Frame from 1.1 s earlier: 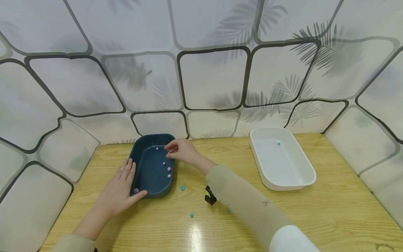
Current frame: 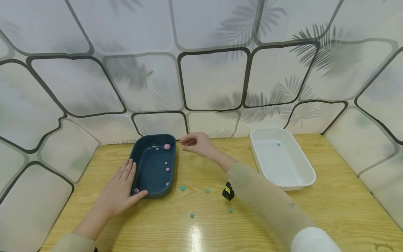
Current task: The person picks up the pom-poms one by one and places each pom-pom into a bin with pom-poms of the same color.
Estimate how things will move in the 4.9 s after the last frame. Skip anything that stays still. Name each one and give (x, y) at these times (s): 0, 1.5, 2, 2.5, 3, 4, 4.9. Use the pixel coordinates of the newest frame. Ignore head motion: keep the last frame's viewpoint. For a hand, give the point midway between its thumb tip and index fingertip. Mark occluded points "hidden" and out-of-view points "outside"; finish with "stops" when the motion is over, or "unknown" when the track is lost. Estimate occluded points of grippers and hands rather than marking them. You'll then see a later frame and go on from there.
right hand: (182, 145) (245, 135) (276, 140) (298, 148) (295, 157) (293, 161) (293, 161)

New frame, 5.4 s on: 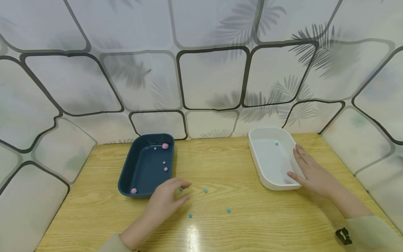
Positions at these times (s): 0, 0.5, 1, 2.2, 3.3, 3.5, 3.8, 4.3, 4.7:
larger blue pom-pom: (181, 188) (181, 188) (181, 188) (191, 185) (204, 178) (210, 177) (221, 173) (237, 164) (248, 158)
left hand: (191, 191) (188, 189) (184, 189) (192, 186) (206, 178) (212, 178) (222, 174) (238, 165) (249, 158)

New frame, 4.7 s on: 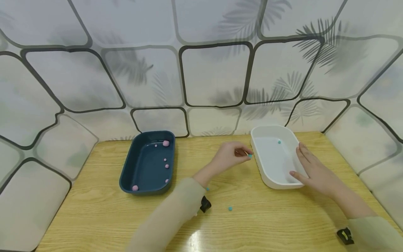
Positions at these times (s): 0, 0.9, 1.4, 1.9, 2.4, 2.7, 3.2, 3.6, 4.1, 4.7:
larger blue pom-pom: (250, 156) (273, 152) (296, 169) stops
left hand: (251, 156) (273, 152) (271, 149) (268, 149) (258, 152) (246, 153) (233, 158) (221, 170) (205, 182) (191, 199)

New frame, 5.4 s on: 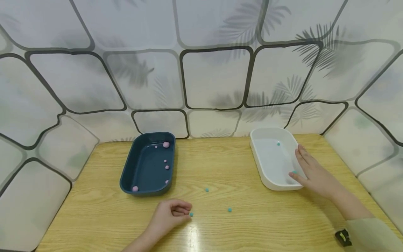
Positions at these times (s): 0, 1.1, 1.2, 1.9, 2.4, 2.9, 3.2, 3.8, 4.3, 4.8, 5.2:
small blue pom-pom: (191, 214) (191, 214) (192, 214) (191, 211) (194, 208) (204, 203) (210, 200) (224, 190) (235, 184) (249, 177) (258, 168)
left hand: (191, 212) (194, 215) (194, 215) (193, 212) (196, 208) (205, 203) (211, 200) (225, 191) (236, 184) (250, 177) (258, 168)

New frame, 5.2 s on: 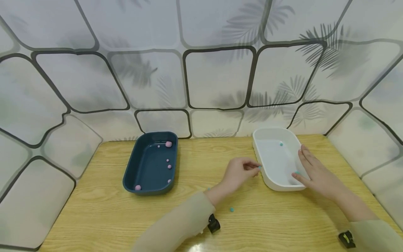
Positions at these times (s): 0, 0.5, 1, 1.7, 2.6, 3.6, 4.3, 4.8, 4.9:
small blue pom-pom: (260, 168) (269, 158) (273, 155) hidden (261, 143) stops
left hand: (261, 168) (269, 159) (273, 155) (273, 153) (255, 160) (226, 174) (213, 180) (212, 186) (211, 187)

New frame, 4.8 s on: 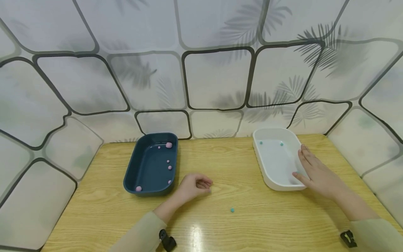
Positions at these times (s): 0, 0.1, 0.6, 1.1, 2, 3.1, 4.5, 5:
small blue pom-pom: (209, 190) (209, 190) (210, 190) (211, 188) (222, 177) (258, 158) hidden (265, 164)
left hand: (212, 187) (212, 188) (211, 189) (212, 188) (222, 176) (258, 157) (266, 148) (266, 147)

